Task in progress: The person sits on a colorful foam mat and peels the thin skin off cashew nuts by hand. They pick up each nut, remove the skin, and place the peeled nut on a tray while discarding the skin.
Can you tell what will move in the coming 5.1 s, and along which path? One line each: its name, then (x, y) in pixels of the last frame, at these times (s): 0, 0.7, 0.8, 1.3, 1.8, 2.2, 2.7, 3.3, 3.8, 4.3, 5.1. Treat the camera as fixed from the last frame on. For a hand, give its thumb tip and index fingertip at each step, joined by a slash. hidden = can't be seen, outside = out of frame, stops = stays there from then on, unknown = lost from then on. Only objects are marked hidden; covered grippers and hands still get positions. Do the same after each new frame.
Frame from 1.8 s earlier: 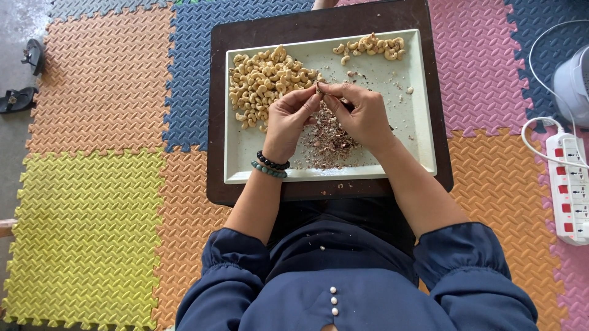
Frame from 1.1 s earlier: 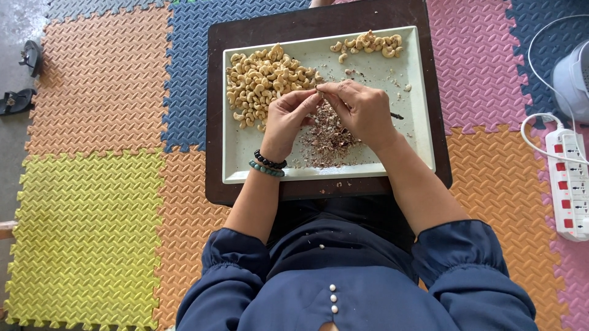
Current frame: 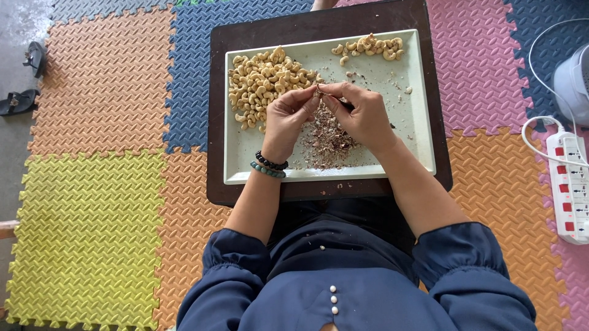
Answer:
small black-handled knife: (353, 108) (348, 105) (349, 105) (350, 105) (354, 106) (352, 102) (349, 105) (358, 109) (351, 100) (384, 63) (346, 86)
left hand: (319, 99)/(316, 87) (321, 98)/(315, 89) (322, 98)/(315, 89) (320, 98)/(316, 90) (324, 99)/(320, 92) (317, 95)/(313, 79) (314, 95)/(315, 85) (319, 98)/(320, 92) (305, 91)/(312, 86) (290, 88)/(280, 70) (321, 99)/(324, 84)
right hand: (322, 94)/(319, 87) (322, 100)/(318, 88) (320, 99)/(316, 85) (323, 100)/(319, 87) (322, 94)/(320, 91) (327, 93)/(323, 80) (322, 96)/(317, 86) (327, 95)/(321, 91) (328, 95)/(324, 80) (355, 59)/(349, 28) (323, 91)/(329, 53)

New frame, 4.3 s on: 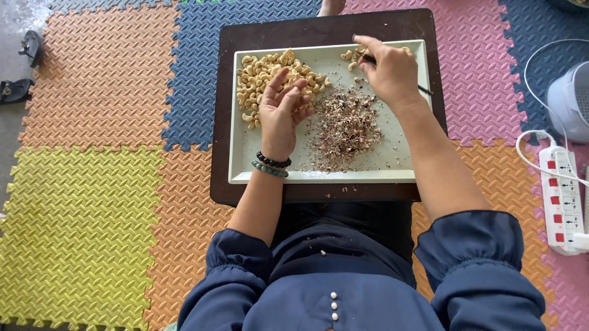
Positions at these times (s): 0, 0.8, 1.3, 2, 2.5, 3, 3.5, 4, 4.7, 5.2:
small black-handled knife: (388, 70) (353, 90) (350, 106) (354, 111) (358, 98) (423, 74) (421, 84) (355, 93) (350, 98) (350, 106)
cashew nut: hidden (330, 92) (316, 86) (320, 88) (312, 87) hidden hidden hidden hidden hidden
cashew nut: hidden hidden hidden hidden hidden hidden hidden (330, 90) (324, 97) (315, 90)
left hand: (297, 90)/(287, 71) (327, 102)/(331, 87) (314, 93)/(313, 86) (316, 95)/(315, 87) (304, 92)/(312, 85) (291, 85)/(286, 73) (313, 93)/(310, 83) (324, 100)/(327, 85) (320, 101)/(325, 87) (309, 91)/(311, 86)
right hand: (360, 65)/(357, 34) (331, 94)/(338, 57) (325, 97)/(321, 82) (331, 91)/(324, 82) (342, 87)/(338, 70) (394, 58)/(400, 47) (397, 80)/(399, 72) (331, 94)/(338, 63) (326, 99)/(342, 62) (327, 98)/(321, 86)

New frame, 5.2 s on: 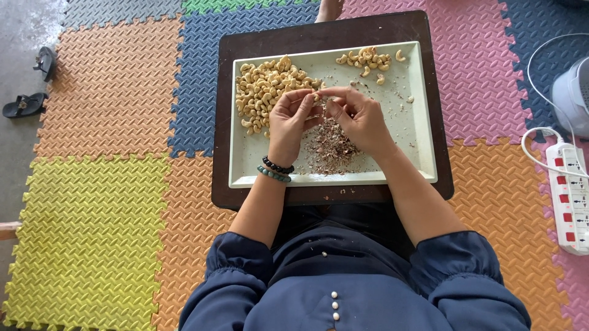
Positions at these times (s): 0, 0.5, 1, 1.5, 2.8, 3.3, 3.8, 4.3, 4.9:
left hand: (310, 97)/(312, 92) (309, 99)/(313, 92) (307, 97)/(314, 93) (309, 100)/(317, 97) (320, 106)/(317, 92) (317, 104)/(318, 93) (310, 98)/(310, 87) (313, 101)/(313, 89) (320, 104)/(319, 88)

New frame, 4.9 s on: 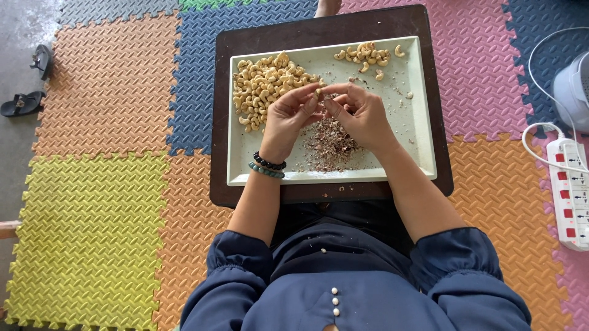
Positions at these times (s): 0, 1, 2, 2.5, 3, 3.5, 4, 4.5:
small black-handled knife: (350, 109) (349, 112) (351, 110) (352, 112) (350, 110) (399, 71) (421, 62) (347, 93)
cashew nut: (399, 51) (399, 51) (399, 51) (399, 51) (399, 51) (396, 52) (393, 53) (317, 93)
left hand: (318, 101)/(317, 84) (319, 106)/(318, 93) (317, 101)/(318, 90) (316, 101)/(319, 92) (310, 98)/(319, 94) (305, 94)/(302, 85) (318, 102)/(318, 89) (311, 97)/(313, 88)
right hand: (322, 102)/(321, 92) (320, 104)/(317, 91) (325, 106)/(321, 89) (323, 103)/(318, 91) (323, 106)/(319, 91) (373, 72)/(381, 44) (396, 55)/(397, 25) (327, 91)/(326, 69)

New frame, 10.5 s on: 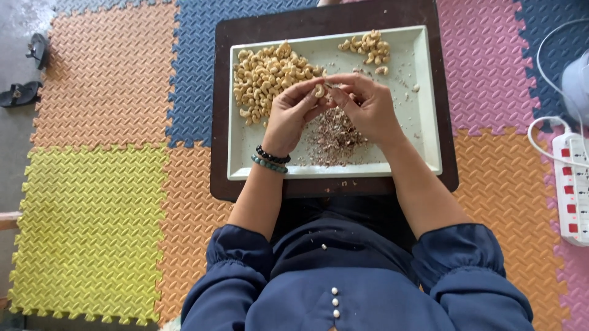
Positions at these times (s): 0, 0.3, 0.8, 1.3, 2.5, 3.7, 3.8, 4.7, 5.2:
small black-handled knife: (355, 98) (356, 97) (397, 71) (408, 65) (358, 107) (358, 101) (358, 101) (365, 106) (370, 103)
cashew nut: (382, 70) (382, 70) (383, 69) (384, 68) (321, 89) (322, 86) (323, 86) (325, 92) (329, 94)
right hand: (328, 90)/(324, 78) (331, 90)/(327, 78) (375, 63)/(372, 42) (383, 71)/(390, 33) (331, 98)/(326, 94) (331, 92)/(325, 85) (330, 94)/(326, 88) (335, 99)/(331, 87) (337, 93)/(329, 85)

